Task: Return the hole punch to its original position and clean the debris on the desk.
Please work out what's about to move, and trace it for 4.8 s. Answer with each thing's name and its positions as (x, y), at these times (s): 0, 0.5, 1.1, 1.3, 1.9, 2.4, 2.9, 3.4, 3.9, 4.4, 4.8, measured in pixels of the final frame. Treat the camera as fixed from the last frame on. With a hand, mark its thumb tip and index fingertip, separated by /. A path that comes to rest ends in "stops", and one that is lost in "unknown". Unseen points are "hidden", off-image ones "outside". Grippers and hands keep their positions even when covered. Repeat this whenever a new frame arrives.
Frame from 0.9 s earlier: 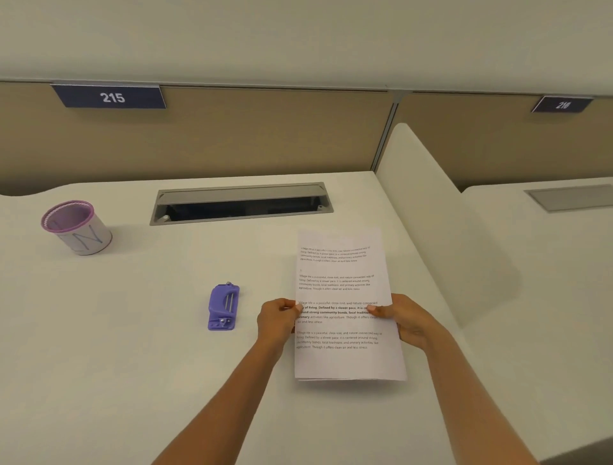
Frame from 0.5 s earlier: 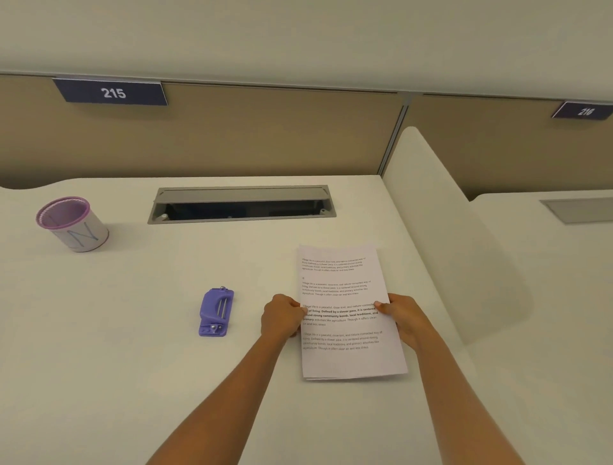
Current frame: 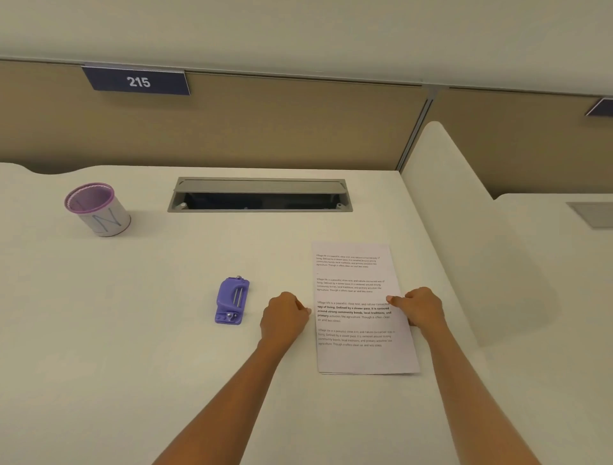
purple hole punch: (232, 300) (231, 300) (215, 284) (219, 294) (200, 268) (205, 281) (205, 265) (233, 233) (240, 225) stops
left hand: (307, 308)/(299, 313) (221, 296)/(210, 300) (211, 298)/(210, 293) (208, 308)/(212, 297) (196, 274)/(192, 255) (198, 291)/(197, 266) (193, 256)/(183, 242) (217, 223)/(211, 223) (224, 217)/(219, 219) (218, 233)/(212, 229) (209, 301)/(214, 297)
right hand: (388, 299)/(410, 308) (273, 282)/(267, 270) (231, 291)/(227, 286) (233, 303)/(230, 298) (220, 274)/(220, 259) (234, 275)/(228, 269) (233, 256)/(232, 251) (253, 233)/(256, 235) (265, 217)/(266, 221) (263, 233)/(264, 231) (244, 281)/(240, 280)

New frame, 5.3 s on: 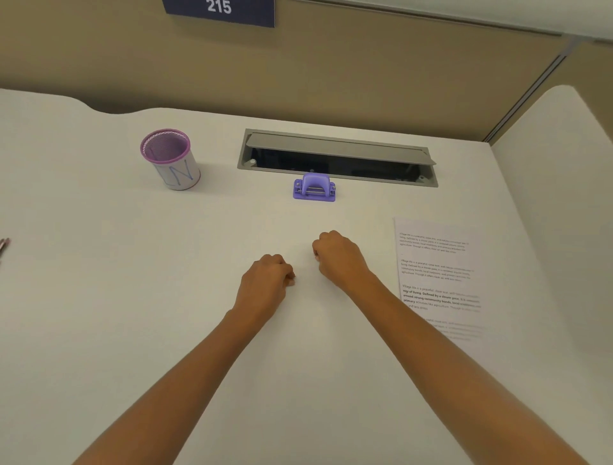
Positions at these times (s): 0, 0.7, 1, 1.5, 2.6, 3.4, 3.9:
left hand: (284, 275)/(289, 274) (262, 276)/(275, 264) (227, 261)/(239, 254) (281, 272)/(290, 275) (280, 273)/(275, 272) (147, 194)/(152, 199) (146, 129)/(154, 131)
right hand: (328, 253)/(322, 254) (325, 248)/(325, 250) (317, 236)/(316, 236) (319, 255)/(319, 256) (323, 265)/(322, 267) (193, 196)/(196, 195) (165, 138)/(171, 135)

